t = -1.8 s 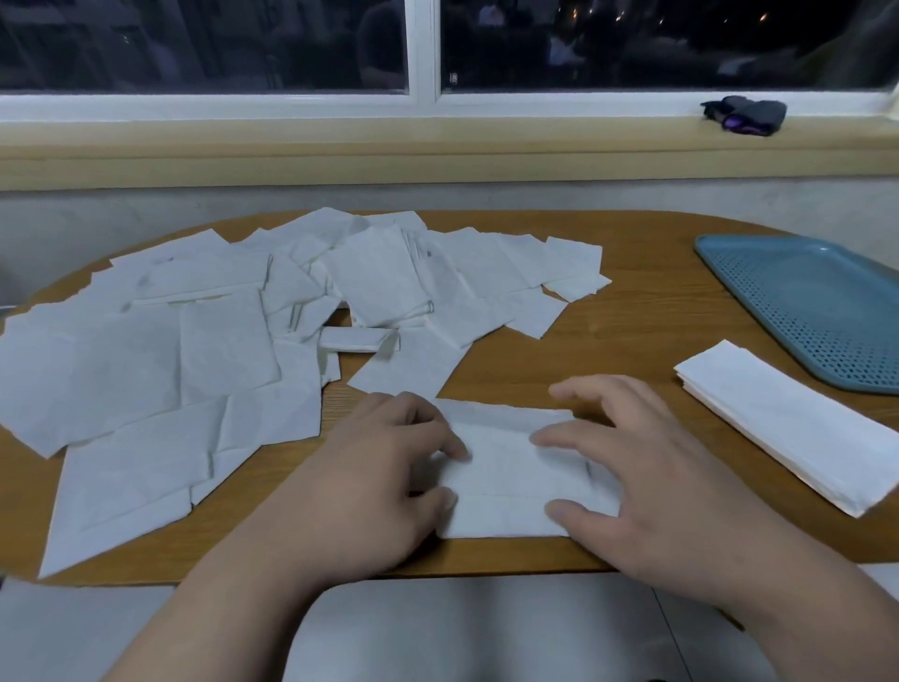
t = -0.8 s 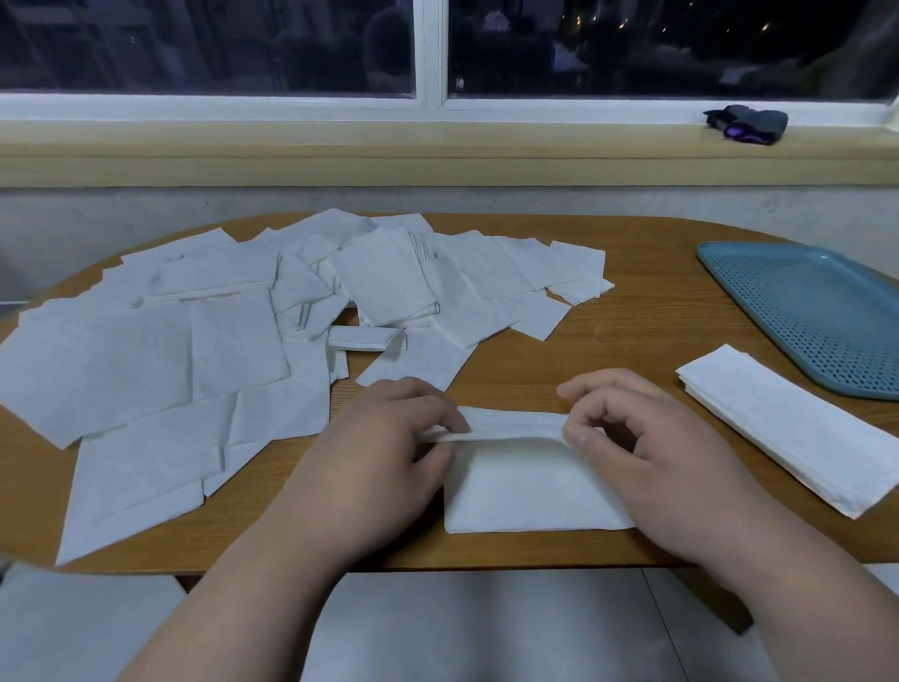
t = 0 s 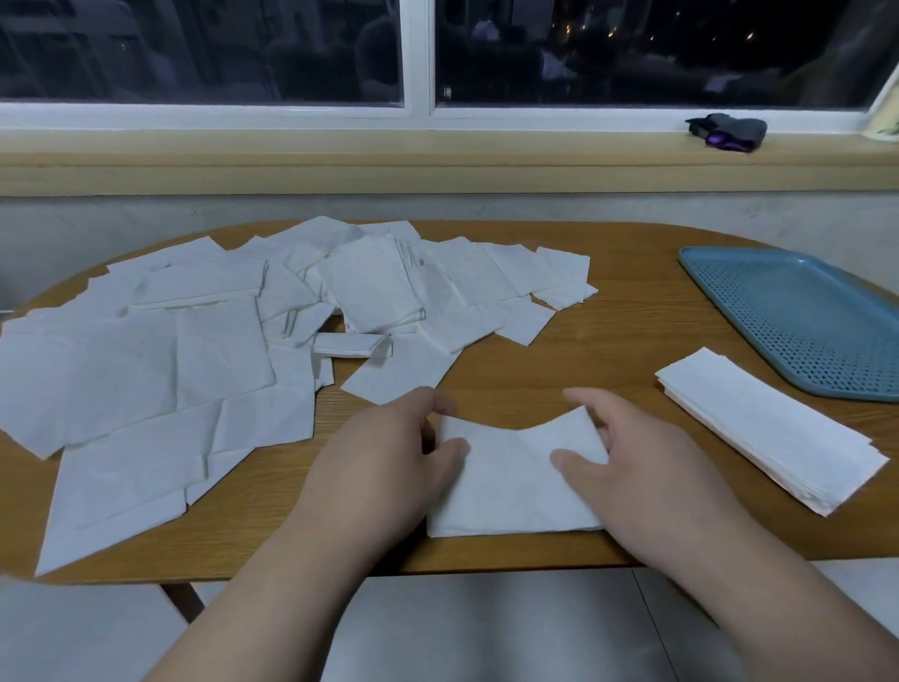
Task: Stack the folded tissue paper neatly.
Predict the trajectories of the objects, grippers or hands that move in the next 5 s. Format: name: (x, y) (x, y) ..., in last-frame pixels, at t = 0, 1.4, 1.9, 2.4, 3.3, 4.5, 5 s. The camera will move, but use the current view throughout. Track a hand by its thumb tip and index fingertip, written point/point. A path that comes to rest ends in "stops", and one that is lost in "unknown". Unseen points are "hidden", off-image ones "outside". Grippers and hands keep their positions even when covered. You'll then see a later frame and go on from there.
small stack of folded white tissues: (514, 475) (515, 499) stops
folded white tissue: (348, 345) (348, 328) (504, 402) (520, 465) (486, 487) hidden hidden
folded white tissue: (400, 370) (400, 370) (400, 370) (400, 370) (392, 367) (515, 429) (514, 471)
left hand: (465, 430)/(457, 402) (324, 363)/(323, 359) (447, 385)/(417, 314) (469, 442)/(478, 380) (373, 412)/(375, 378) (464, 398)/(452, 343) (478, 437)/(462, 366)
right hand: (555, 439)/(561, 377) (388, 291)/(384, 304) (580, 354)/(562, 362) (574, 409)/(562, 376) (392, 390)/(391, 366) (580, 389)/(590, 349) (587, 439)/(574, 377)

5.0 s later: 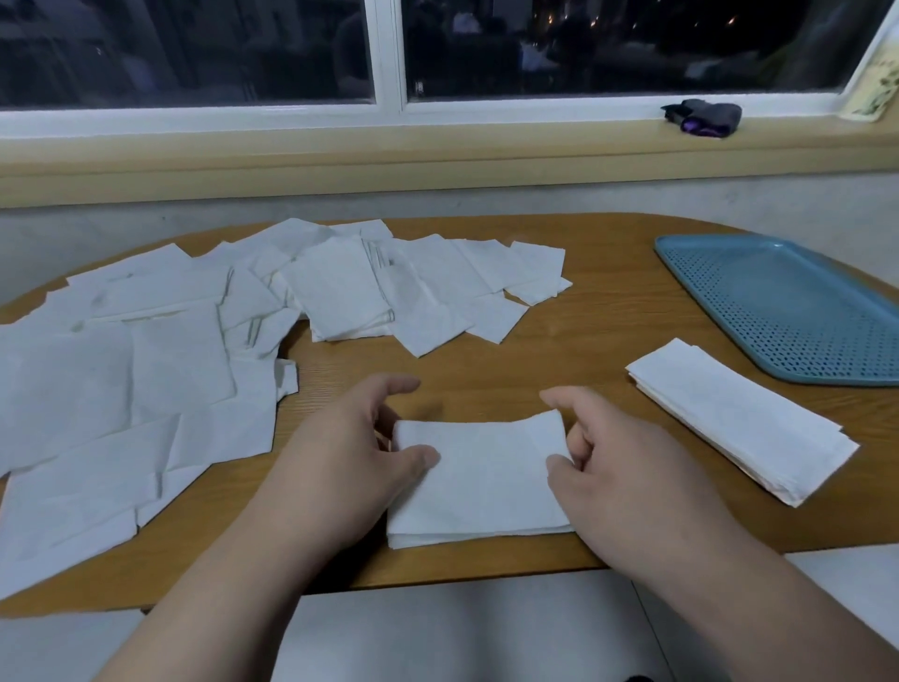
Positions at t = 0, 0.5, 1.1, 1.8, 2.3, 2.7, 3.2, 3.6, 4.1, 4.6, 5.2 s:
small stack of folded white tissues: (482, 492) (466, 487) (530, 462) (741, 385) (747, 404) hidden hidden hidden hidden hidden hidden
creased white tissue: (133, 373) (133, 373) (133, 373) (133, 373) (133, 373) (133, 373) (133, 373) (133, 373) (133, 373) (122, 365) (240, 422)
left hand: (440, 442)/(423, 370) (426, 444)/(417, 403) (462, 452)/(455, 439) (719, 401)/(651, 309) (752, 412)/(739, 397) (607, 417)/(599, 415) (375, 394)/(374, 393) (221, 402)/(232, 393) (54, 446)/(78, 420) outside/(8, 423) (142, 477)/(139, 374)
right hand: (552, 440)/(537, 376) (493, 436)/(477, 402) (560, 434)/(577, 440) (795, 378)/(793, 378) (789, 383)/(791, 354) (637, 385)/(629, 363) (442, 421)/(436, 399) (276, 407)/(275, 382) (147, 416)/(160, 384) (59, 426)/(89, 408) (282, 415)/(242, 431)

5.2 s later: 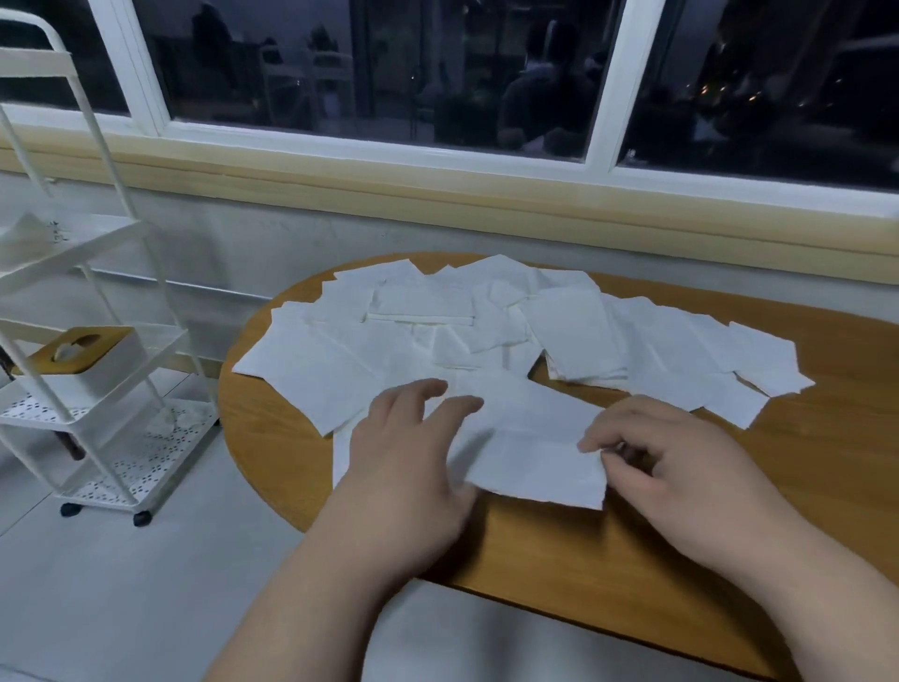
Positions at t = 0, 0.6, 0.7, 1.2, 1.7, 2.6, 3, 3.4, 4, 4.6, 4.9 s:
creased white tissue: (523, 443) (728, 519) (775, 554) (794, 587) (805, 621) outside outside outside outside outside outside
left hand: (473, 472)/(487, 384) (716, 557)/(717, 569) (745, 564)/(749, 579) (812, 622)/(788, 549) outside/(789, 642) outside outside outside outside outside (805, 496)/(790, 480)
right hand: (597, 453)/(572, 460) (822, 604)/(809, 560) (857, 585)/(852, 566) (852, 563)/(823, 502) outside/(835, 659) outside outside outside outside outside outside/(892, 525)

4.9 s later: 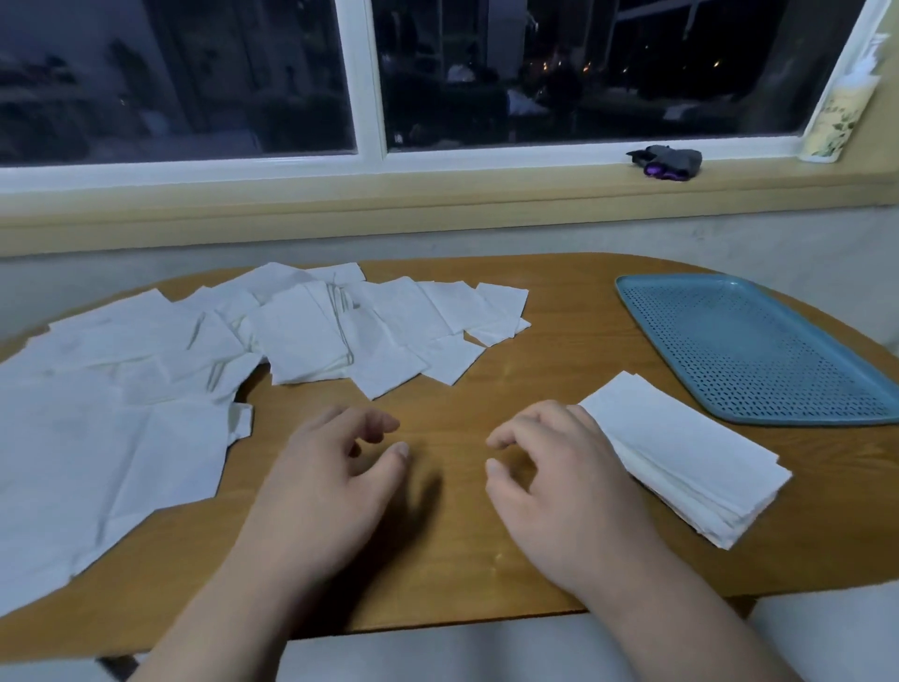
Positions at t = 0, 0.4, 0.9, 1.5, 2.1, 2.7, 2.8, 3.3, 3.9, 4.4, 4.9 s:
folded white tissue: (379, 357) (379, 357) (376, 382) (392, 493) (393, 505) (380, 507) (380, 507) (380, 507) hidden hidden hidden
folded white tissue: (448, 359) (448, 359) (448, 359) (448, 359) (448, 359) (421, 353) (425, 362) (432, 413) (377, 501) (400, 517) (413, 528)
left hand: (406, 444)/(401, 432) (328, 421)/(325, 416) (307, 424)/(307, 413) (346, 537)/(355, 493) (348, 552)/(354, 518) (329, 480)/(339, 464) (330, 479)/(341, 463) (322, 472)/(338, 456) (308, 484)/(321, 466) (331, 520)/(340, 483) (331, 466)/(338, 448)
right hand: (489, 455)/(484, 446) (392, 431)/(393, 416) (350, 439)/(367, 419) (413, 538)/(406, 504) (429, 526)/(437, 548) (423, 384)/(440, 390) (442, 380)/(447, 388) (472, 434)/(466, 452) (421, 524)/(428, 544) (427, 500)/(414, 460) (399, 399)/(402, 380)

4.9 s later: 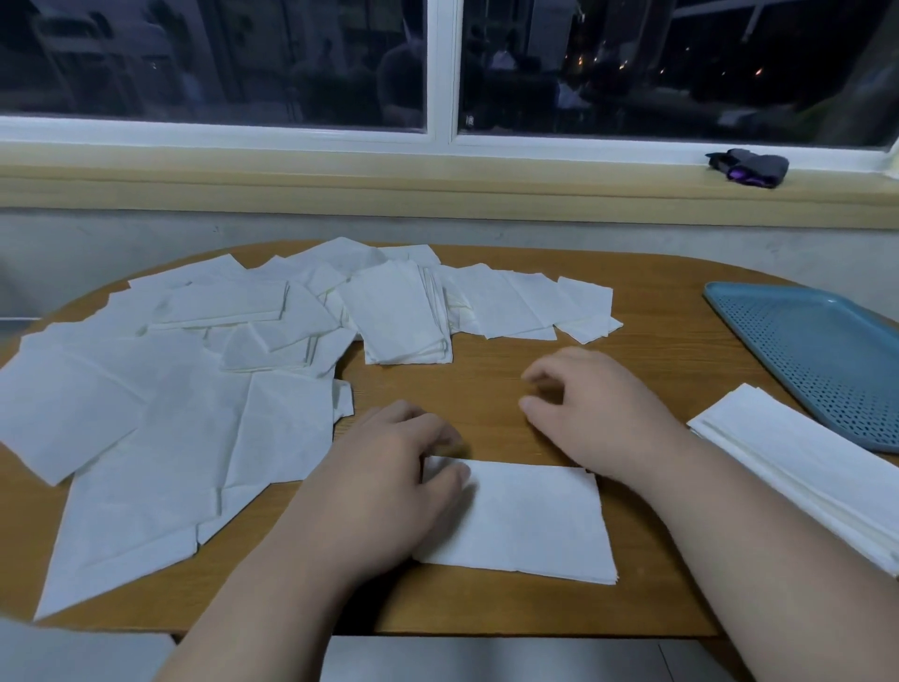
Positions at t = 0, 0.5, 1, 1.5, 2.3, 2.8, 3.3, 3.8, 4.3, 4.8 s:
white tissue sheet: (496, 301) (488, 298) (533, 335) (556, 431) (532, 424) (548, 420) (543, 422) (555, 478) (517, 513) (515, 513)
left hand: (469, 456)/(468, 437) (458, 425)/(456, 409) (464, 432)/(463, 403) (479, 467)/(491, 459) (492, 449)/(492, 407) (511, 452)/(513, 414) (513, 462)/(508, 398) (536, 489)/(532, 454) (457, 456)/(413, 494) (463, 447)/(429, 446)
right hand: (520, 391)/(517, 371) (506, 325)/(504, 333) (557, 380)/(555, 394) (616, 493)/(621, 506) (587, 430)/(570, 403) (612, 432)/(607, 454) (613, 422)/(604, 435) (604, 431)/(601, 448) (553, 457)/(552, 427) (555, 456)/(548, 430)

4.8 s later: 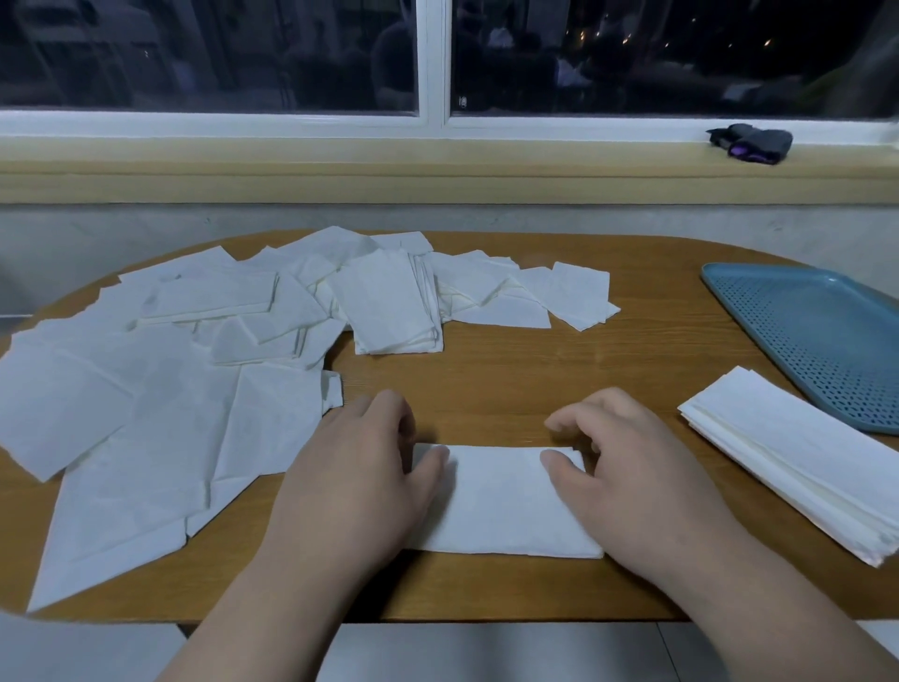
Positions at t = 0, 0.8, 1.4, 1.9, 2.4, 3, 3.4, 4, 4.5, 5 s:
white tissue sheet: (579, 295) (567, 278) (566, 296) (495, 335) (514, 421) (493, 466) (504, 495) (510, 501) (519, 503) (519, 503)
left hand: (449, 436)/(415, 436) (454, 394)/(437, 408) (462, 397)/(445, 410) (460, 405)/(445, 407) (451, 419)/(457, 432) (428, 390)/(443, 378) (437, 468)/(459, 464) (417, 478)/(455, 496) (487, 426)/(508, 430) (486, 413)/(502, 424)
right hand: (542, 444)/(537, 418) (565, 308)/(568, 315) (588, 302)/(573, 318) (551, 387)/(547, 400) (600, 422)/(595, 428) (581, 362)/(577, 383) (595, 469)/(598, 483) (626, 493)/(566, 500) (566, 331)/(574, 314) (610, 338)/(598, 355)

